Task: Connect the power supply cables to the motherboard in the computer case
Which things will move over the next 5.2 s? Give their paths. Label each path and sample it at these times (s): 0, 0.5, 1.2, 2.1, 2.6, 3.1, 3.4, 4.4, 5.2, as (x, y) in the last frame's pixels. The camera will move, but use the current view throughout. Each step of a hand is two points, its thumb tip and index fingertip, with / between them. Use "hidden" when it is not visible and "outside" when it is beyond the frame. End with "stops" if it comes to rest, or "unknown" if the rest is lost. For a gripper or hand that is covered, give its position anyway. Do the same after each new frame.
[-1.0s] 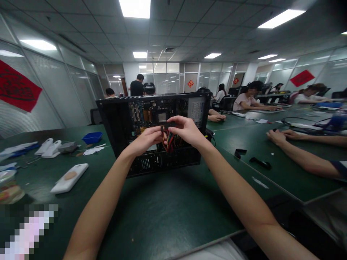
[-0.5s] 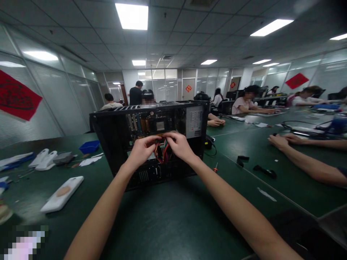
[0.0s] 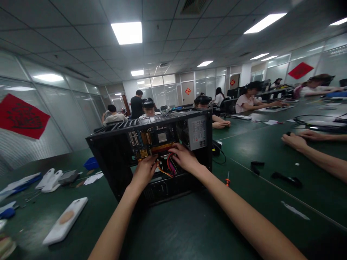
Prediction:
left hand: (158, 162)/(160, 156) (158, 165)/(161, 161) (158, 165)/(162, 161) (162, 161)/(162, 159) (161, 159)/(160, 159) (169, 163)/(165, 171) (169, 169)/(164, 174) (168, 167)/(164, 171) (168, 167)/(164, 171)
right hand: (173, 155)/(168, 152) (174, 165)/(171, 164) (172, 163)/(170, 163) (172, 163)/(170, 162) (171, 164)/(169, 163) (171, 158)/(168, 156) stops

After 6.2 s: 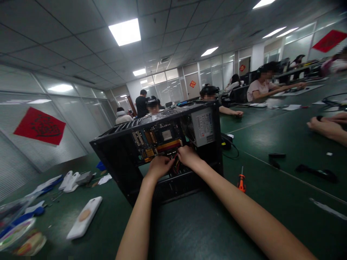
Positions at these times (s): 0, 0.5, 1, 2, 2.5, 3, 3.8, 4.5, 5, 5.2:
black open computer case: (162, 152) (162, 152) (162, 152) (162, 152) (162, 152) (162, 152) (166, 159) (162, 161) stops
left hand: (174, 159)/(170, 166) (168, 156)/(167, 158) (168, 156)/(167, 158) (169, 156)/(167, 159) (168, 156)/(167, 158) (166, 166)/(164, 173) (173, 178)/(166, 181) (173, 177)/(165, 182) (176, 179)/(165, 181) (175, 180)/(165, 181)
right hand: (178, 153)/(179, 155) (178, 153)/(179, 155) (179, 153)/(178, 155) (179, 154)/(180, 156) (178, 153)/(179, 155) (182, 170)/(192, 171) (182, 177)/(192, 172) stops

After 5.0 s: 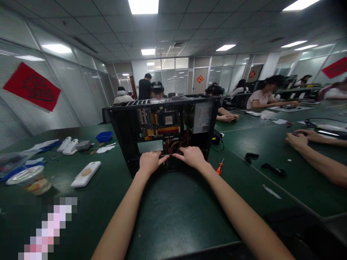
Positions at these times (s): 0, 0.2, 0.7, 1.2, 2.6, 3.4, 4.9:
left hand: (169, 156)/(159, 157) (168, 156)/(159, 157) (167, 157)/(159, 157) (167, 156)/(159, 157) (167, 156)/(157, 157) (166, 156)/(156, 158) (147, 137)/(150, 149)
right hand: (173, 155)/(182, 153) (173, 155)/(182, 153) (181, 154)/(190, 152) (180, 153)/(189, 153) (180, 153)/(189, 152) (179, 155)/(187, 152) (175, 160)/(183, 159)

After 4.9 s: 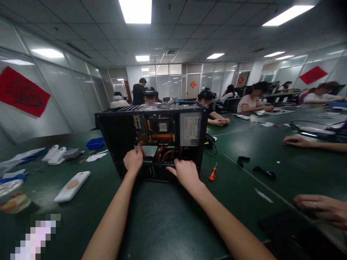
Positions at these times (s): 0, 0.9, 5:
left hand: (140, 144)/(144, 156) (143, 156)/(147, 158) unknown
right hand: (169, 168)/(178, 166) (148, 215)/(163, 197) (146, 215)/(156, 201)

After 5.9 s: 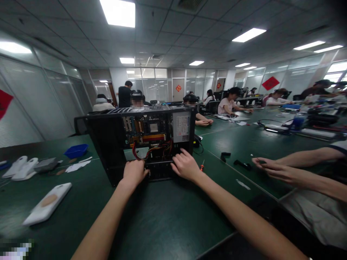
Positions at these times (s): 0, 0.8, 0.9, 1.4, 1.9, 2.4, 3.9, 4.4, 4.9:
multicolored power cable bundle with black connector: (145, 154) (145, 154) (145, 154) (145, 154) (145, 154) (150, 141) (152, 127) (144, 127) (130, 127)
left hand: (147, 168)/(141, 166) (147, 174)/(149, 174) (146, 175)/(149, 175) (148, 175)/(151, 176) (149, 174)/(147, 171) (153, 172)/(156, 163) (154, 139)/(151, 127) (152, 144)/(147, 127) (147, 155)/(147, 135)
right hand: (171, 162)/(175, 161) (171, 164)/(176, 164) (170, 165)/(176, 165) (168, 166)/(174, 165) (161, 164)/(162, 159) (138, 154)/(140, 151) (154, 130)/(150, 122) (150, 132)/(144, 122) (145, 152)/(137, 124)

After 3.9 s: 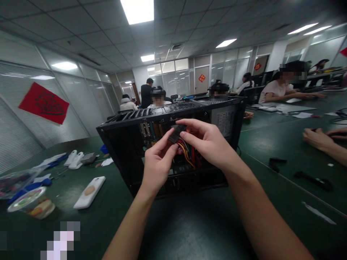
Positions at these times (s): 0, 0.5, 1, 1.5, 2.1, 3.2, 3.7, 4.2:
multicolored power cable bundle with black connector: (183, 146) (174, 147) (160, 156) (161, 158) (160, 160) (157, 168) stops
left hand: (179, 145)/(174, 129) (177, 151)/(171, 130) (172, 165)/(170, 140) (173, 167)/(171, 143) (172, 168)/(168, 147) (174, 174)/(172, 150) (174, 177)/(173, 153) (171, 174)/(171, 155)
right hand: (179, 134)/(174, 124) (175, 137)/(166, 124) (170, 162)/(158, 127) (171, 163)/(155, 131) (169, 163)/(151, 136) (169, 172)/(148, 139) (169, 175)/(145, 144) (169, 173)/(145, 144)

